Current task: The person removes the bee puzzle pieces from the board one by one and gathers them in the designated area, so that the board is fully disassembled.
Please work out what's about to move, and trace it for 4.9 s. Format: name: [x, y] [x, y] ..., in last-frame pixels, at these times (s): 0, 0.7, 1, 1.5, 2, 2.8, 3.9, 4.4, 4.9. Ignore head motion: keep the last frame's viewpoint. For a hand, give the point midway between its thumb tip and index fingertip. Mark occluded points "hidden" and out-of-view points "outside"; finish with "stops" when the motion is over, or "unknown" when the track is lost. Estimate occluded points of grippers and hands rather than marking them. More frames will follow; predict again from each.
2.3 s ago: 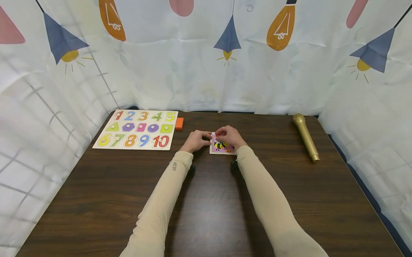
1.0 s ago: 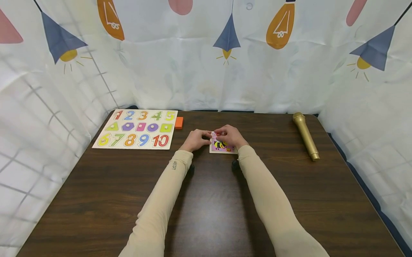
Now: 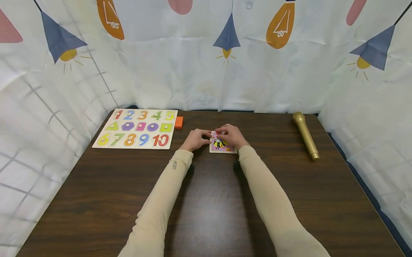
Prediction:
pink jigsaw piece with red flower: [214, 134] [216, 132] [218, 132] [235, 129] [249, 130] stops
right hand: [210, 134] [211, 132] [212, 130] [231, 129] [246, 130] [245, 132] [243, 132] [242, 129] [222, 131]

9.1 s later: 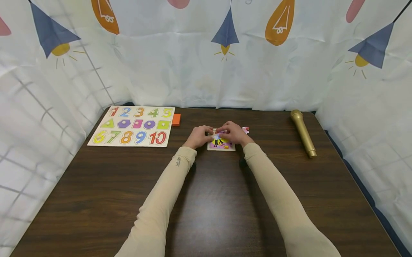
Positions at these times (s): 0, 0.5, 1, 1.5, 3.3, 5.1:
pink jigsaw piece with wing tip: [220, 133] [220, 134] [220, 133] [222, 130] [256, 131] [257, 130]
right hand: [212, 134] [212, 134] [212, 133] [214, 129] [253, 130] [252, 130]

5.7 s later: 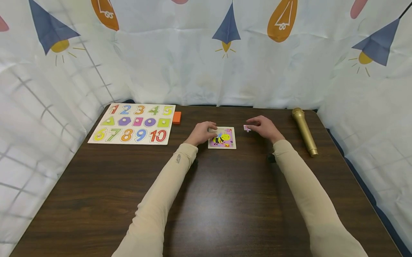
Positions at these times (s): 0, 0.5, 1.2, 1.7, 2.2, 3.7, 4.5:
right hand: [242, 125] [222, 133] stops

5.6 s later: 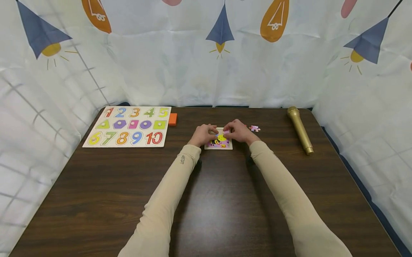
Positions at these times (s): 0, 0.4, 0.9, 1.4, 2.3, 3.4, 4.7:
pink jigsaw corner piece: [227, 132] [227, 131] [228, 130] [228, 130] [251, 123] [265, 129] [266, 129]
right hand: [218, 134] [219, 133] [220, 132] [220, 132] [246, 126] [261, 131] [262, 131]

